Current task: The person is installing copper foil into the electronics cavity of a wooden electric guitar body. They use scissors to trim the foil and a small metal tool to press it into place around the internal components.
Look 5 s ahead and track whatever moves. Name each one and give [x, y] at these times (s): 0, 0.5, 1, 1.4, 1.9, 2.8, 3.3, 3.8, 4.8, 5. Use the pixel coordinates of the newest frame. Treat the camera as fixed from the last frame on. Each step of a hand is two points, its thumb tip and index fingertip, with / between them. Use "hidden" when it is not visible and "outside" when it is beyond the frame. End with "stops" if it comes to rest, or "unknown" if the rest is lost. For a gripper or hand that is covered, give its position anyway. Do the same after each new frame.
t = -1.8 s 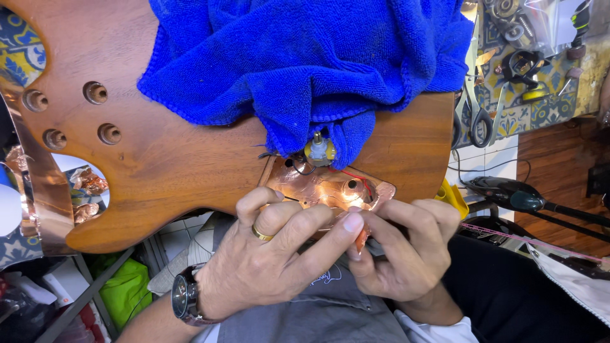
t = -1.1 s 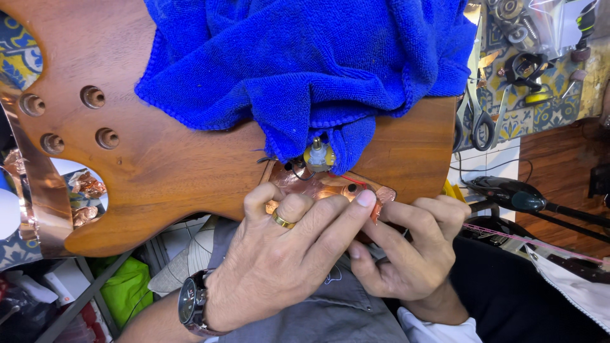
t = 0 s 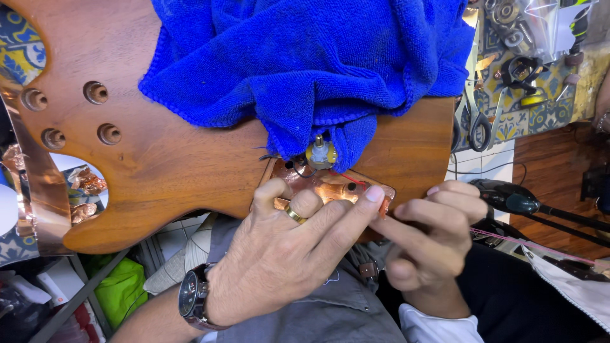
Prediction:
left hand: [346, 226]/[376, 192] [353, 228]/[380, 193] [350, 225]/[382, 194] [360, 235]/[381, 196] [352, 232]/[381, 198] [347, 230]/[379, 197] [352, 231]/[377, 197] [353, 232]/[380, 193] [351, 221]/[376, 190] [349, 226]/[369, 195]
right hand: [402, 275]/[373, 214] [377, 259]/[371, 209] [407, 275]/[383, 210] [378, 274]/[382, 206] [407, 265]/[390, 208] [452, 268]/[390, 197] [443, 269]/[384, 208] [446, 268]/[386, 207] [399, 242]/[382, 211] [363, 218]/[379, 209]

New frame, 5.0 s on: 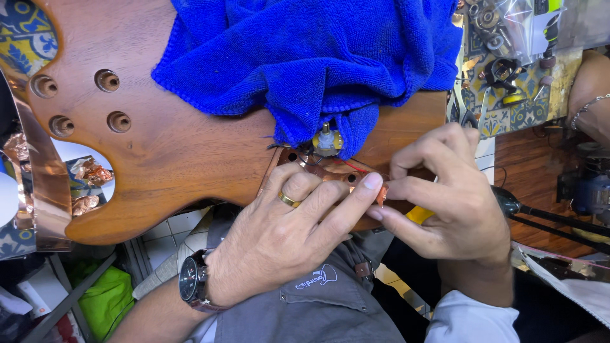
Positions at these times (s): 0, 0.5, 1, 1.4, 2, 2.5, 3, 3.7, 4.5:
small piece of copper foil: [381, 195] [375, 214] [377, 215] [379, 222] [374, 213] [390, 198] [384, 258] [378, 245] [345, 208]
left hand: [354, 213]/[374, 180] [351, 217]/[366, 201] [350, 216]/[370, 198] [349, 217]/[372, 207] [348, 217]/[366, 203] [365, 309]/[357, 205] [340, 307]/[338, 234] [364, 253]/[358, 236] [328, 206]/[323, 210]
right hand: [365, 207]/[381, 198] [369, 198]/[378, 199] [360, 194]/[379, 197] [358, 193]/[371, 205] [352, 197]/[375, 202] [384, 216]/[388, 197] [384, 265]/[384, 261] [394, 247]/[387, 235] [359, 199]/[363, 201]

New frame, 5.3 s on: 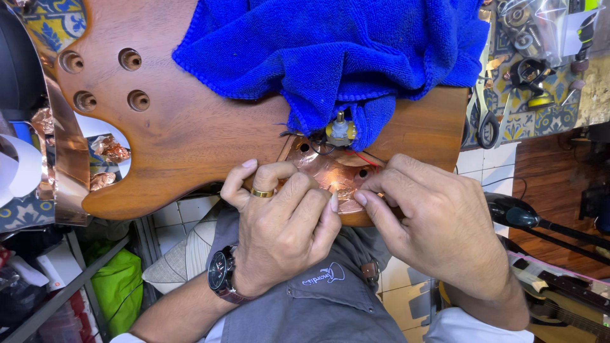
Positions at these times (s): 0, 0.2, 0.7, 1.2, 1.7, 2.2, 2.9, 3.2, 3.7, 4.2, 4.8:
left hand: [330, 194]/[320, 211] [329, 194]/[317, 214] [335, 195]/[329, 197] [335, 194]/[322, 209] [330, 195]/[321, 209] [331, 195]/[321, 207] [334, 199]/[324, 213] [335, 195]/[323, 214] [335, 196]/[328, 209] [330, 196]/[320, 210] [324, 217]/[318, 208]
right hand: [361, 192]/[366, 190] [370, 192]/[366, 182] [365, 208]/[364, 177] [350, 200]/[346, 178] [350, 198]/[345, 182] [364, 193]/[354, 179] [356, 202]/[356, 180] [358, 200]/[356, 173] [354, 202]/[358, 172] [354, 199]/[345, 179] [345, 206]/[342, 175]

